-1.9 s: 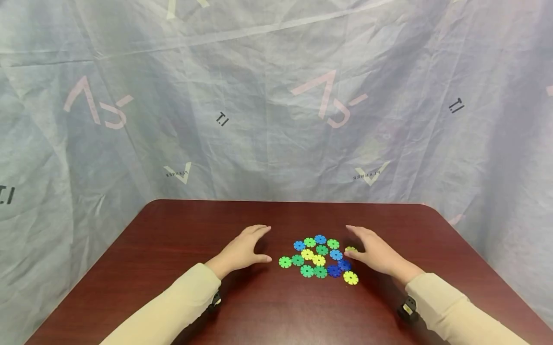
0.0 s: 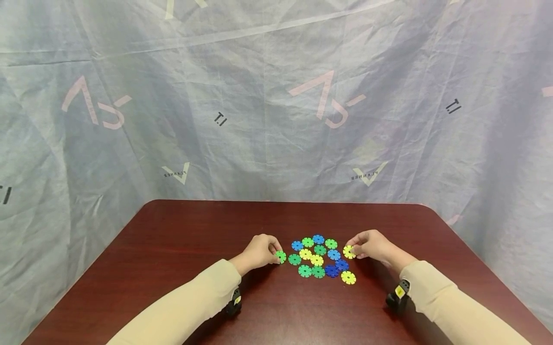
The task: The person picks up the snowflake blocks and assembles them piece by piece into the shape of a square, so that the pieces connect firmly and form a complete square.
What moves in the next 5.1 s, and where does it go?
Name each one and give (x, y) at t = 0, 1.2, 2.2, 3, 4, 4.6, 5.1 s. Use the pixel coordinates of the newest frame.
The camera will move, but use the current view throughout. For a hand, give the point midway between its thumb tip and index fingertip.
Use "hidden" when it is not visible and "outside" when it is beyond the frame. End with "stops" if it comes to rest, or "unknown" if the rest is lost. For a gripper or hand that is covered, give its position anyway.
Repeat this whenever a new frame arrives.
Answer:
light green snowflake block: (281, 257) (281, 234) (287, 232) (283, 231) (279, 233) stops
yellow snowflake block: (349, 252) (320, 236) (296, 234) (292, 234) (290, 235) stops
left hand: (291, 257) (292, 232) (298, 231) stops
right hand: (359, 249) (332, 231) (307, 230) (304, 230) (307, 229) (318, 226) (326, 226)

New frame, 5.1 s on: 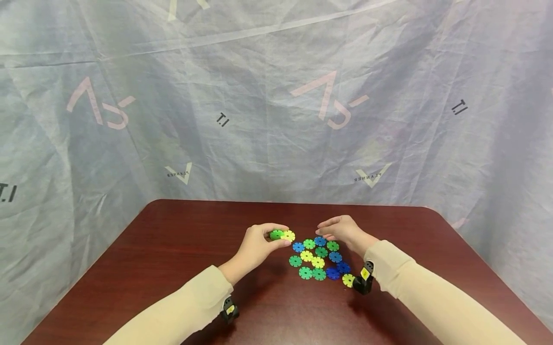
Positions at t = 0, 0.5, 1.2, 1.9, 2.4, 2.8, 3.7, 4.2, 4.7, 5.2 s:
light green snowflake block: (333, 246) (333, 246) (332, 245) (330, 239) (320, 235) (312, 236) (300, 232) stops
right hand: (328, 228) (337, 237) (341, 244) (337, 239) (327, 232) (321, 234) (309, 232) stops

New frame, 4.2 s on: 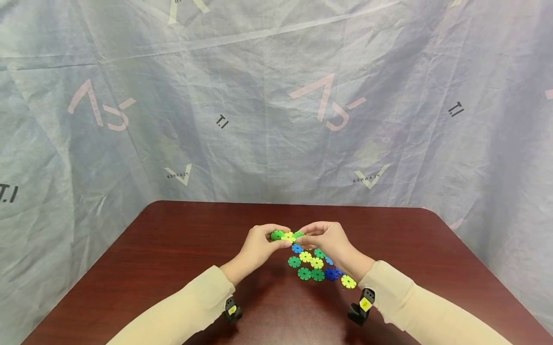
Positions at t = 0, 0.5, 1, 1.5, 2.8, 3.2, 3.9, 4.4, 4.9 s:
right hand: (307, 235) (306, 235) (307, 236) (310, 235) (323, 236) (335, 239) (341, 254) stops

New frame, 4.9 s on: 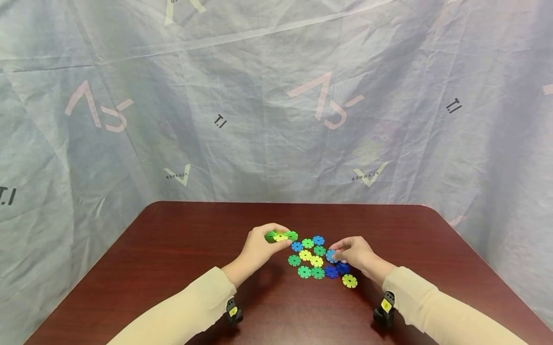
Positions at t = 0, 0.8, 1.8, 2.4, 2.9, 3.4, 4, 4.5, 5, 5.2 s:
light blue snowflake block: (332, 256) (320, 248) (307, 239) stops
right hand: (341, 252) (329, 242) (318, 235) (316, 233) (315, 235) (317, 234) (330, 234) (338, 241) (345, 253) (347, 255)

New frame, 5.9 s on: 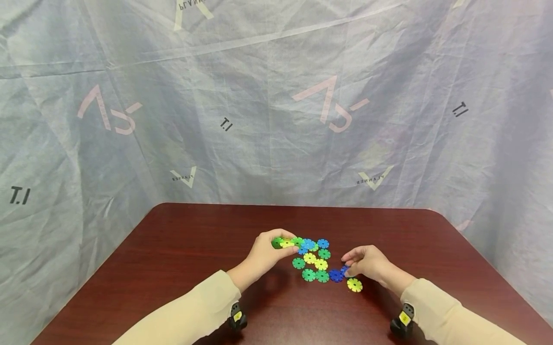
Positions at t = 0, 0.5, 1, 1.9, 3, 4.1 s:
dark blue snowflake block: (347, 271) (348, 272) (348, 268) (334, 246) (325, 244) (322, 243)
right hand: (354, 267) (355, 269) (354, 266) (343, 245) (335, 243) (329, 243)

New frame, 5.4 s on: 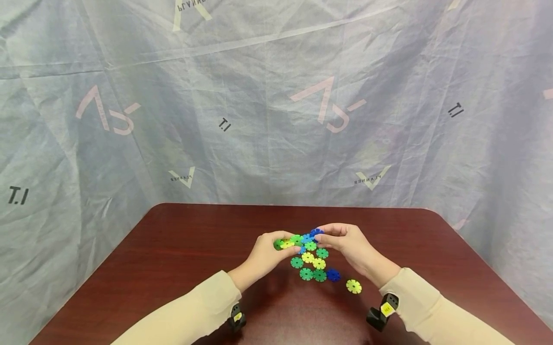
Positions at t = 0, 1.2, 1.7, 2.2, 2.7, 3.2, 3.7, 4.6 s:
light green snowflake block: (279, 244) hidden (277, 275) (286, 280) (285, 279) (286, 273) (286, 274) (291, 277)
yellow snowflake block: (287, 243) hidden (283, 265) (288, 271) (286, 271) (286, 267) (286, 267) (291, 269)
light green snowflake block: (296, 239) hidden (287, 259) stops
light blue snowflake block: (307, 238) hidden (292, 251) stops
dark blue snowflake block: (315, 233) (299, 239) (297, 241) (295, 241) (291, 240) stops
left hand: (309, 242) (310, 242) (308, 240) (305, 240) (301, 239) stops
right hand: (324, 234) (314, 236) (322, 235) (330, 243) (330, 249) (328, 250) (329, 250) (326, 241)

